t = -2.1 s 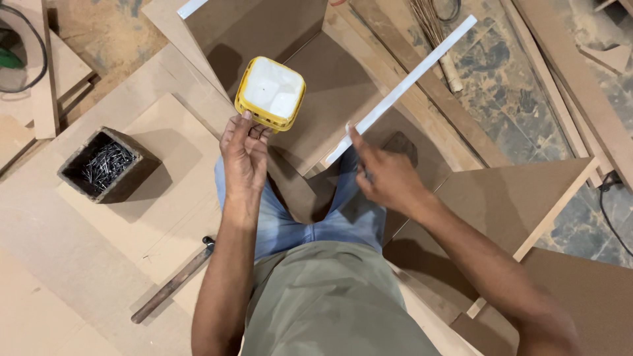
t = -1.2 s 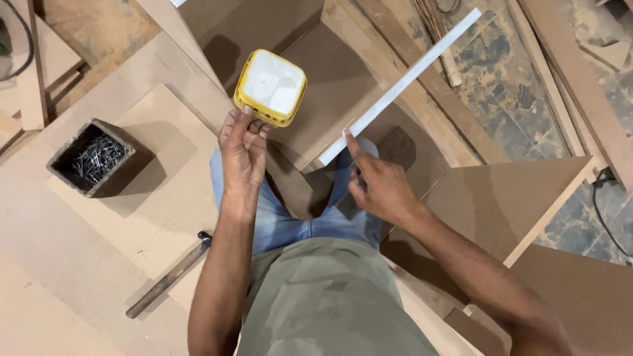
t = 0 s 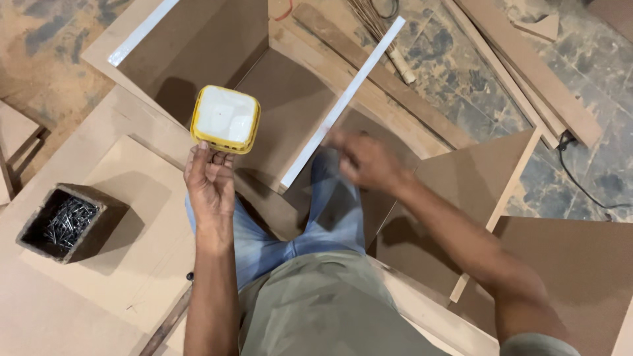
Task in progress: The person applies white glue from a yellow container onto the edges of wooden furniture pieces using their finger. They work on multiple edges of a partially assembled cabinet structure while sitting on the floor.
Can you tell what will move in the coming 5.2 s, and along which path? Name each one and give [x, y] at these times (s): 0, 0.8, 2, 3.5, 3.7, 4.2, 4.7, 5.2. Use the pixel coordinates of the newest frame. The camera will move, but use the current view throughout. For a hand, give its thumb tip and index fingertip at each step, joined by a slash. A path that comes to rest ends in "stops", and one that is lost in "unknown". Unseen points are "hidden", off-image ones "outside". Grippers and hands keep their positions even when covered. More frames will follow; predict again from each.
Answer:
yellow glue container: [226, 120] [224, 108] [254, 135] [276, 188] [278, 178] [285, 189] [356, 131] [351, 98]
left hand: [201, 145]/[206, 144] [199, 137]/[202, 124] [118, 164]/[192, 152] [247, 220]/[259, 200] [251, 210]/[264, 195] [252, 224]/[261, 207] [350, 162]/[339, 156] [359, 145]/[348, 139]
right hand: [346, 160]/[328, 132] [314, 190]/[291, 153] outside/[530, 329] [424, 144]/[421, 117] [394, 195]/[384, 168] [503, 66]/[516, 39] [413, 194]/[405, 132] [370, 181]/[361, 116]

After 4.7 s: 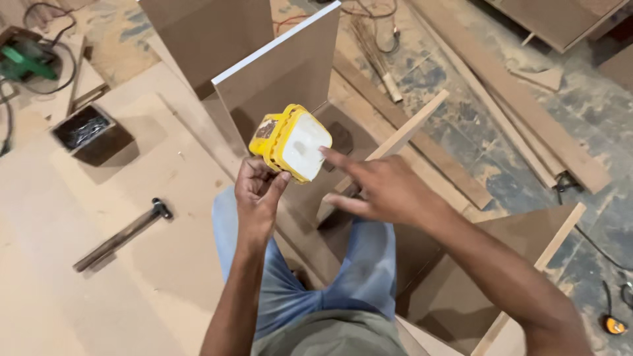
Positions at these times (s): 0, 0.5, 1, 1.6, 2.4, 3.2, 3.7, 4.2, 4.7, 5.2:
yellow glue container: [293, 143] [282, 114] [311, 111] [300, 141] [302, 140] [297, 146] stops
left hand: [286, 170]/[276, 163] [290, 155]/[278, 147] [302, 137]/[293, 132] [274, 157]/[283, 150] [275, 157]/[284, 151] [270, 160]/[280, 155] stops
right hand: [333, 201]/[324, 144] [302, 188]/[302, 132] [355, 172]/[346, 140] [397, 152]/[416, 114] [390, 178]/[387, 137] [418, 155]/[403, 121] [422, 143]/[421, 118] [397, 168]/[389, 132] [390, 174]/[390, 132] [426, 149]/[430, 112]

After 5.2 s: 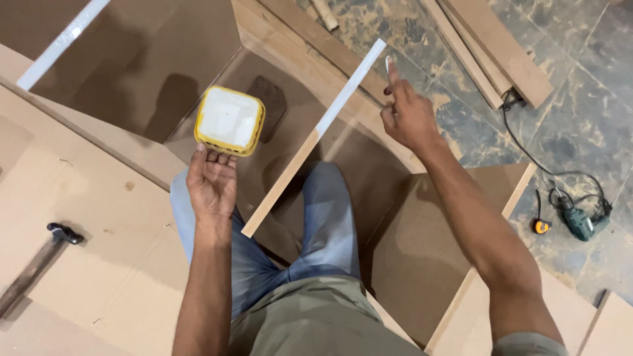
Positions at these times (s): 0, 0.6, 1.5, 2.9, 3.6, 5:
yellow glue container: [229, 121] [249, 96] [264, 78] [247, 114] [245, 119] [237, 122]
left hand: [199, 147]/[210, 138] [235, 134]/[224, 124] [260, 114]/[247, 111] [212, 139]/[226, 134] [211, 142]/[225, 135] [205, 148]/[217, 139]
right hand: [388, 109]/[389, 63] [392, 98]/[401, 55] [305, 153]/[297, 100] [340, 180]/[320, 138] [350, 152]/[339, 105] [330, 179]/[317, 132]

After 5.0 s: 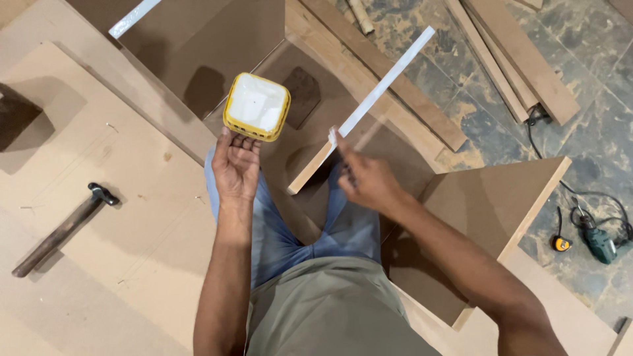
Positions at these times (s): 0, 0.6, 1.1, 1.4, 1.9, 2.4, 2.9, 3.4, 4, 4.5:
yellow glue container: [256, 107] [251, 106] [250, 109] [250, 109] [249, 110] [247, 109] [244, 104] [274, 92] hidden hidden
left hand: [221, 129]/[234, 122] [219, 133]/[231, 125] [218, 134]/[230, 125] [217, 136]/[229, 127] [217, 138]/[229, 127] [215, 138]/[226, 128] [212, 133]/[224, 123] [251, 131]/[244, 119] unknown
right hand: [345, 174]/[338, 125] [338, 187]/[329, 139] [327, 214]/[303, 174] [325, 212]/[307, 164] [319, 211]/[297, 168] [341, 211]/[315, 182] [340, 193]/[330, 171] [364, 179]/[361, 140] [612, 266]/outside outside

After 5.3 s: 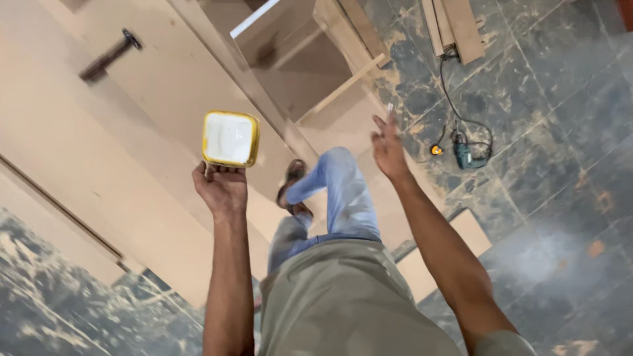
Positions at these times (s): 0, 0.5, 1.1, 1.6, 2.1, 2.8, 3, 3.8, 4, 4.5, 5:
yellow glue container: [230, 139] [242, 148] [234, 168] [254, 161] [263, 174] [258, 140] [266, 138] [334, 118] [334, 118] [334, 115] [332, 112]
left hand: [200, 161]/[215, 152] [228, 172]/[233, 162] [237, 187]/[235, 175] [257, 181]/[255, 170] [263, 190]/[261, 182] [255, 162]/[255, 146] [260, 158]/[263, 144] [333, 134]/[328, 132] [335, 135]/[330, 134] [336, 130]/[330, 128] [332, 125]/[327, 125]
right hand: [377, 134]/[394, 109] [328, 132]/[328, 103] [296, 166]/[288, 147] [312, 159]/[304, 143] [329, 151]/[328, 130] [353, 122]/[359, 102] [394, 97]/[398, 88] [346, 146]/[347, 123] [335, 144]/[340, 118] [342, 138]/[343, 110] [352, 136]/[348, 113]

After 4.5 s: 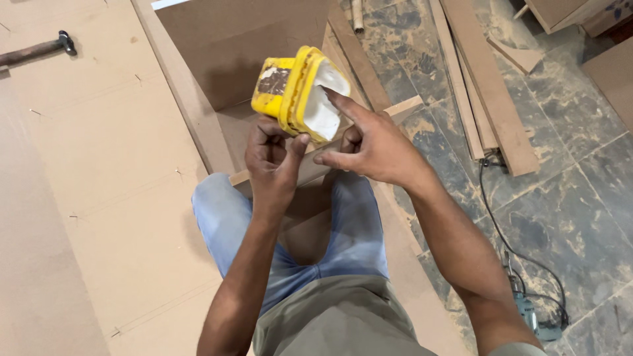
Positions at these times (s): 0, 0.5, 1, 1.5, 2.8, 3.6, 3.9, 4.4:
yellow glue container: [300, 94] [297, 96] [296, 102] [292, 108] [292, 114] [295, 109] [294, 109] [290, 109]
left hand: [304, 138]/[289, 131] [298, 131]/[285, 130] [257, 133]/[269, 127] [254, 136]/[269, 124] [251, 135]/[268, 129] stops
right hand: [318, 162]/[326, 93] [346, 159]/[339, 114] [390, 163]/[415, 120] [376, 164]/[407, 123] [399, 157]/[396, 117] [383, 160]/[395, 120] [365, 164]/[369, 123] [357, 173]/[362, 131]

